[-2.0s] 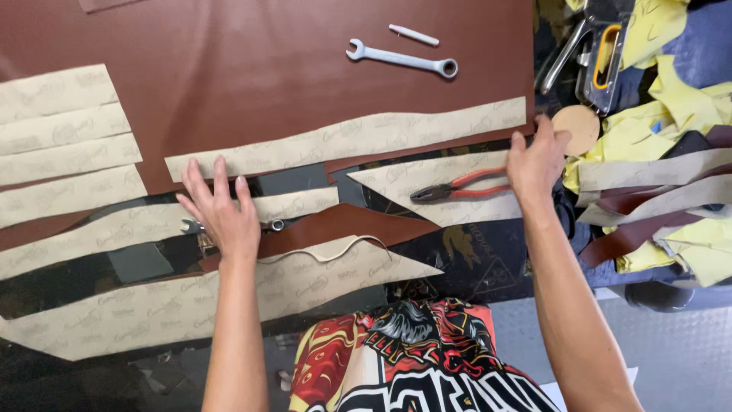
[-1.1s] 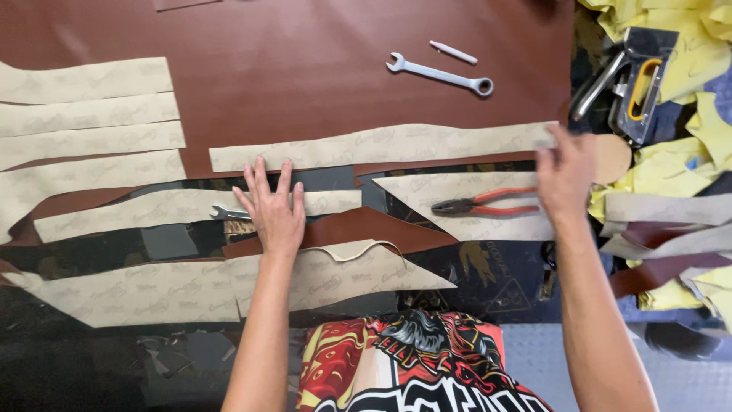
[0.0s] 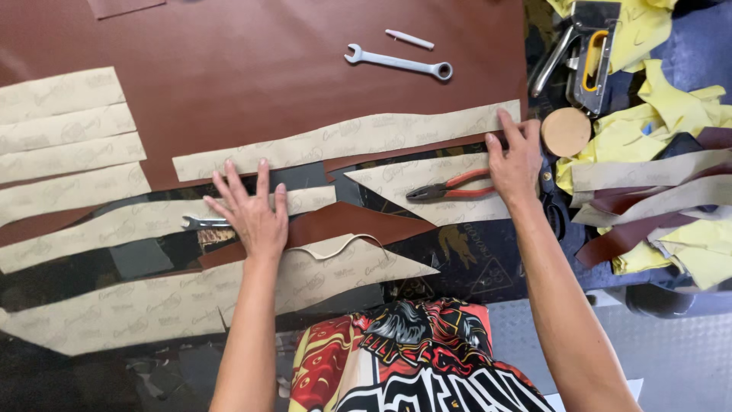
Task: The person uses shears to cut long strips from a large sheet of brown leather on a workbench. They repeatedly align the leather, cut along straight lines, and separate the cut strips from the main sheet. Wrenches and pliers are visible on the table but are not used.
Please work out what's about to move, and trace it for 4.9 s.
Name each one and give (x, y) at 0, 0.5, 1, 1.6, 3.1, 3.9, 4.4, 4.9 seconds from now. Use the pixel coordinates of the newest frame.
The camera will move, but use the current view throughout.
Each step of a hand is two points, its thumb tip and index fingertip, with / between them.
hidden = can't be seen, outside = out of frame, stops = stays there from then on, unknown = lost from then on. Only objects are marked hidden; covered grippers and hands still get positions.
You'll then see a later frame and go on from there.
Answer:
long beige-backed leather strip: (160, 217) (160, 217) (160, 217) (160, 217) (245, 141) (322, 83) (286, 58) (333, 26)
thin leather offcut: (334, 254) (334, 254) (334, 254) (332, 257) (202, 267) stops
left hand: (282, 184)/(266, 159) (300, 186)/(289, 158) (288, 197)/(275, 173) (307, 261)/(303, 254) (133, 195)/(134, 179) (188, 103)/(185, 91) outside unknown
right hand: (487, 137)/(497, 110) (480, 137)/(489, 109) (494, 150)/(504, 128) (392, 269)/(393, 240) (386, 107)/(392, 102) (479, 85)/(489, 74) (468, 163)/(467, 162) (370, 214)/(374, 198)

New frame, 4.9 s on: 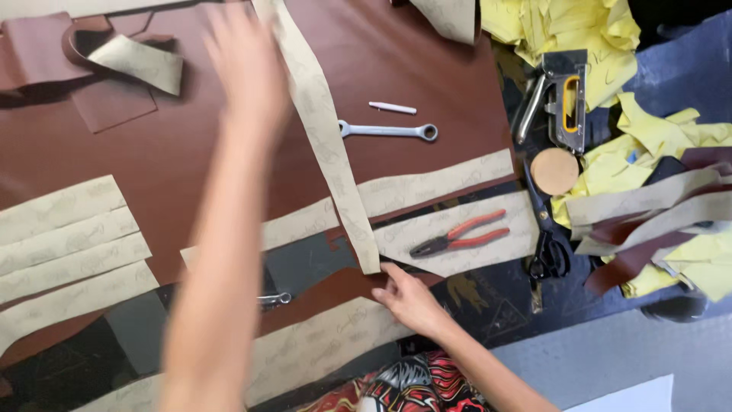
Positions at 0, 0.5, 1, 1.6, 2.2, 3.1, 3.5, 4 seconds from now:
long beige-backed leather strip: (318, 114) (302, 88) (297, 88) (279, 82) (227, 77) stops
long beige-backed leather strip: hidden hidden (314, 137) (314, 137) (314, 137) (375, 154) (331, 65) (319, 41)
large silver combination wrench: (387, 130) (387, 130) (387, 130) (396, 103) (415, 98) stops
white marking pen: (392, 108) (387, 95) (406, 76) (420, 88) (374, 122) (443, 188) (443, 154) (352, 102)
right hand: (376, 277)/(377, 258) (390, 93)/(396, 81) (404, 91)/(408, 83) (399, 112)/(404, 105) (370, 130)/(366, 104) (425, 188)/(424, 176) (425, 161)/(424, 145) (353, 107)/(348, 90)

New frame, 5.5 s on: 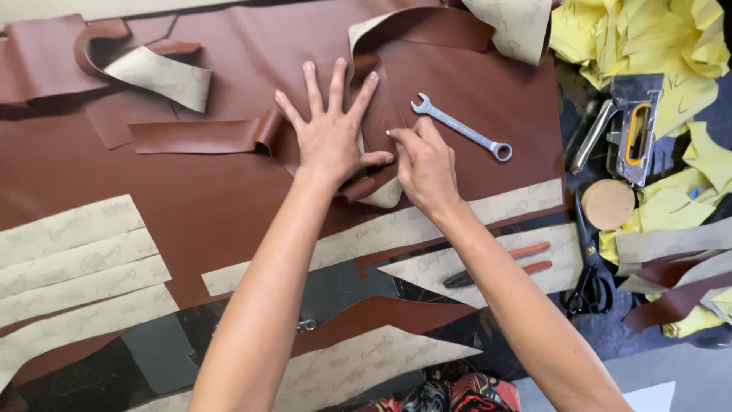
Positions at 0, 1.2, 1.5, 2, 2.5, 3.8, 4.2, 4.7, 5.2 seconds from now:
long beige-backed leather strip: (274, 135) (274, 135) (274, 135) (347, 194) (270, 54) (234, 67) stops
long beige-backed leather strip: (364, 74) (393, 106) (436, 139) (630, 208) (704, 262) (384, 206) (393, 186) (390, 206) (399, 206)
large silver combination wrench: (462, 127) (462, 127) (462, 127) (462, 127) (462, 127) (462, 127) (462, 127) (467, 128) (498, 92)
white marking pen: (396, 136) (422, 161) (452, 213) (661, 237) (647, 263) (528, 146) (477, 145) (518, 124) (561, 89)
left hand: (387, 164)/(375, 74) (379, 75)/(373, 51) (420, 87)/(424, 61) (342, 193)/(312, 140) (289, 84)/(252, 26) (326, 246)/(325, 216) (322, 234)/(314, 200) (301, 256)/(292, 227) (292, 255)/(282, 230)
right hand: (399, 146)/(390, 135) (403, 170)/(405, 166) (432, 208)/(428, 204) (613, 222)/(612, 179) (595, 267)/(589, 218) (501, 189)/(510, 161) (468, 180)/(464, 160) (492, 167)/(500, 141) (534, 127)/(544, 114)

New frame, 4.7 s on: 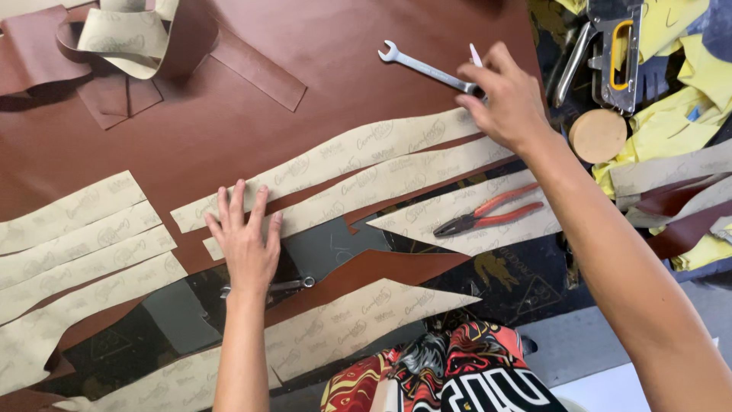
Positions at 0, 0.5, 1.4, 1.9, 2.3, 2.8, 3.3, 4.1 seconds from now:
long beige-backed leather strip: (194, 40) (194, 40) (183, 25) (335, 107) (378, 70) (359, 79) (272, 137) (308, 116)
large silver combination wrench: (432, 72) (459, 31) (453, 25) stops
white marking pen: (476, 57) (519, 15) (303, 49) (524, 24) (542, 5) (463, 38) (392, 68) hidden
left hand: (281, 213)/(270, 186) (276, 214)/(262, 191) (182, 114)/(143, 79) (140, 161)/(121, 164) (200, 143)/(188, 128) (138, 195)/(124, 183) (176, 178)/(127, 158) (185, 186)/(184, 181)
right hand: (457, 106)/(461, 78) (498, 61)/(506, 46) (279, 90)/(293, 63) (497, 30)/(507, 22) (510, 17)/(517, 10) (246, 31)/outside (389, 99)/(360, 68) (474, 61)/(494, 49)

